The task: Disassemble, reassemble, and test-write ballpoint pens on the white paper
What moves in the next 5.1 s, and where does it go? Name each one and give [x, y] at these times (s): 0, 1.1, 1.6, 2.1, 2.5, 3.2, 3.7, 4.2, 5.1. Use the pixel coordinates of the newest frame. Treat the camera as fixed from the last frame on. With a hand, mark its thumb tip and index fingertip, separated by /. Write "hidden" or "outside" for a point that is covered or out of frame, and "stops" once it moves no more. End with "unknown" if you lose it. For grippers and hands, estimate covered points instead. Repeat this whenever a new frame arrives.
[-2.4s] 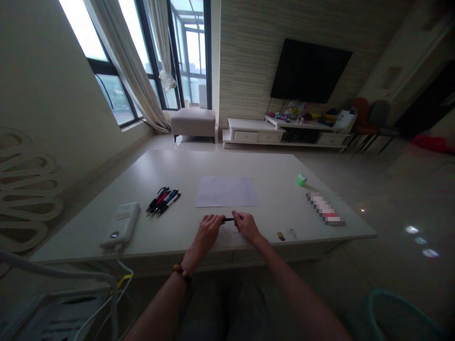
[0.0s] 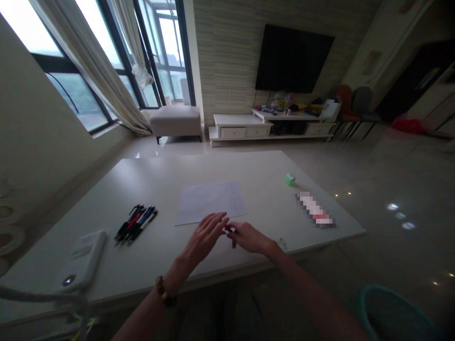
purple ballpoint pen: [229, 229] [245, 185] [248, 189] [247, 192] [245, 192] [246, 193] [249, 186] [252, 188] [255, 197]
left hand: [222, 234]/[228, 221] [200, 199]/[199, 195] [204, 201]/[204, 196] [203, 200]/[203, 195] [203, 200]/[204, 196] [203, 200]/[204, 196] [208, 204]/[204, 194] [193, 209]/[194, 203] unknown
right hand: [228, 234]/[226, 235] [251, 176]/[247, 188] [237, 184]/[235, 187] [238, 189]/[235, 193] [237, 190]/[235, 194] [237, 189]/[235, 193] [241, 184]/[246, 178] [248, 191]/[253, 181] [247, 232]/[244, 237]

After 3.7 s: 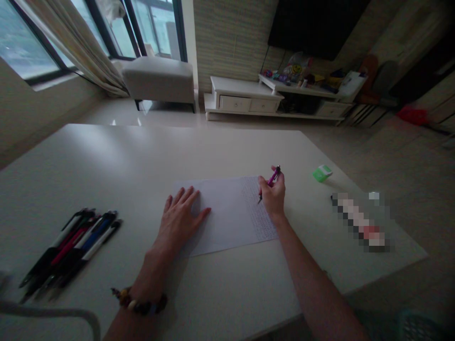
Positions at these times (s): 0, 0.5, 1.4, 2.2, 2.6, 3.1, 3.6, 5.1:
purple ballpoint pen: [271, 183] [274, 184] [280, 199] stops
white and black ballpoint pen: hidden hidden hidden [234, 307] [230, 305] [215, 300] [213, 293] [210, 295]
black grip section of the white pen: hidden hidden hidden [250, 294] [242, 297] [232, 298] [228, 295] [224, 293]
left hand: [207, 209]/[201, 192] [182, 223]/[184, 210] unknown
right hand: [262, 180]/[269, 170] [269, 189]/[275, 174] [291, 286]/[276, 283] [265, 286]/[258, 294] [250, 278]/[247, 303] [239, 292]/[237, 300] [229, 296]/[231, 290] [224, 298]/[225, 286]

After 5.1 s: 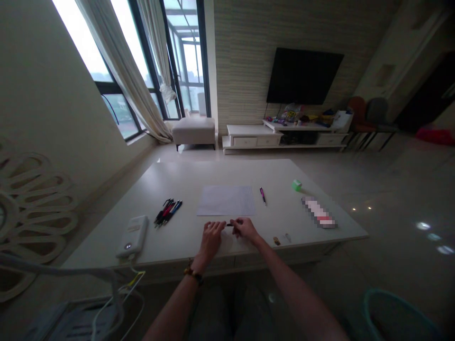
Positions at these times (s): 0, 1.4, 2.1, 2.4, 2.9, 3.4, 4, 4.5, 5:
black grip section of the white pen: [230, 224] [238, 218] [234, 219] stops
left hand: [221, 229]/[227, 225] [222, 228]/[225, 227] [222, 230]/[225, 228] [224, 231]/[227, 230] [221, 230]/[225, 228] [226, 232]/[228, 232] [227, 233]/[229, 229] [175, 232]/[175, 231] [220, 231]/[221, 226]
right hand: [230, 221]/[231, 225] [245, 215]/[245, 216] [241, 218]/[240, 218] [233, 226]/[232, 225] [239, 224]/[237, 222] [237, 229]/[236, 230] [250, 223]/[249, 222] [294, 224]/[293, 223] [246, 229]/[245, 224]

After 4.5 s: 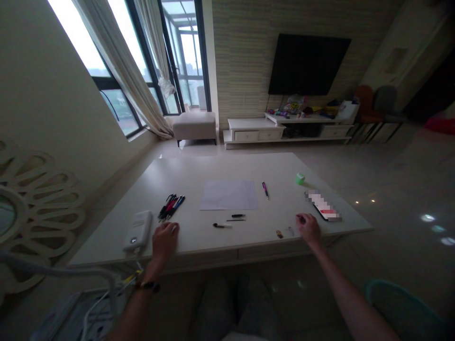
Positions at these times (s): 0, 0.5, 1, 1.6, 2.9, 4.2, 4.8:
thin ink refill: [235, 220] [236, 220] [234, 220] [227, 219] [223, 217] [227, 221] [227, 221]
left hand: [178, 227]/[179, 225] [223, 225]/[223, 220] [214, 225]/[218, 218] [220, 225]/[222, 222] [218, 224]/[220, 223] [219, 229]/[223, 226] [219, 230]/[223, 225]
right hand: [296, 217]/[296, 216] [249, 222]/[248, 218] [237, 219]/[236, 217] [237, 218]/[234, 219] [243, 215]/[242, 213] [234, 218]/[231, 218] [234, 219]/[231, 219]

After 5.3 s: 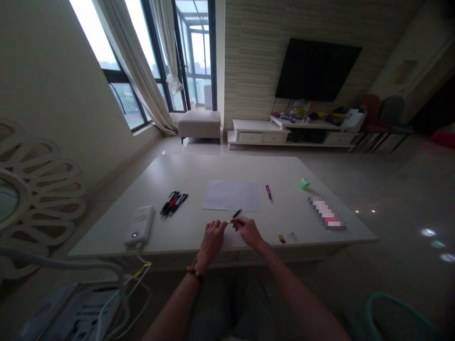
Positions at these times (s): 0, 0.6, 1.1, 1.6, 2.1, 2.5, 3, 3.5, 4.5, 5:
white and black ballpoint pen: [223, 224] [221, 223] [221, 223] [221, 223] [223, 225] [227, 227] [226, 226] [226, 227] [230, 199] [230, 189]
black grip section of the white pen: [237, 213] [237, 214] [239, 219] [240, 217] [230, 224] [233, 227] [232, 225] [231, 225] [234, 196] [234, 185]
left hand: [222, 230]/[227, 227] [220, 229]/[224, 227] [219, 230]/[224, 227] [219, 229]/[224, 227] [225, 230]/[227, 226] [227, 231]/[231, 226] [226, 232]/[230, 228] [224, 231]/[228, 229] [229, 202]/[232, 201] [230, 192]/[232, 191]
right hand: [233, 223]/[229, 223] [239, 214]/[237, 212] [240, 221]/[239, 219] [240, 219]/[240, 218] [229, 223]/[230, 226] [231, 221]/[234, 232] [235, 221]/[236, 232] [233, 224]/[236, 233] [237, 194]/[240, 205] [236, 187]/[239, 195]

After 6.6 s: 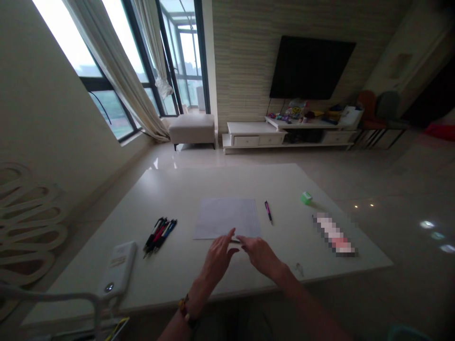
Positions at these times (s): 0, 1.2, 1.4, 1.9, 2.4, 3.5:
white and black ballpoint pen: [235, 241] [251, 191] [250, 193] [251, 198] [250, 197] [260, 220]
black grip section of the white pen: hidden [245, 199] [242, 195] [245, 202] [244, 201] [263, 228]
left hand: [234, 248]/[234, 230] [216, 246]/[218, 233] [216, 246]/[219, 233] [216, 246]/[219, 233] [216, 246]/[219, 233] [164, 244]/[164, 243]
right hand: [243, 248]/[237, 243] [249, 185]/[245, 191] [245, 191]/[241, 196] [244, 199]/[243, 203] [244, 199]/[242, 203] [277, 269]/[275, 262]

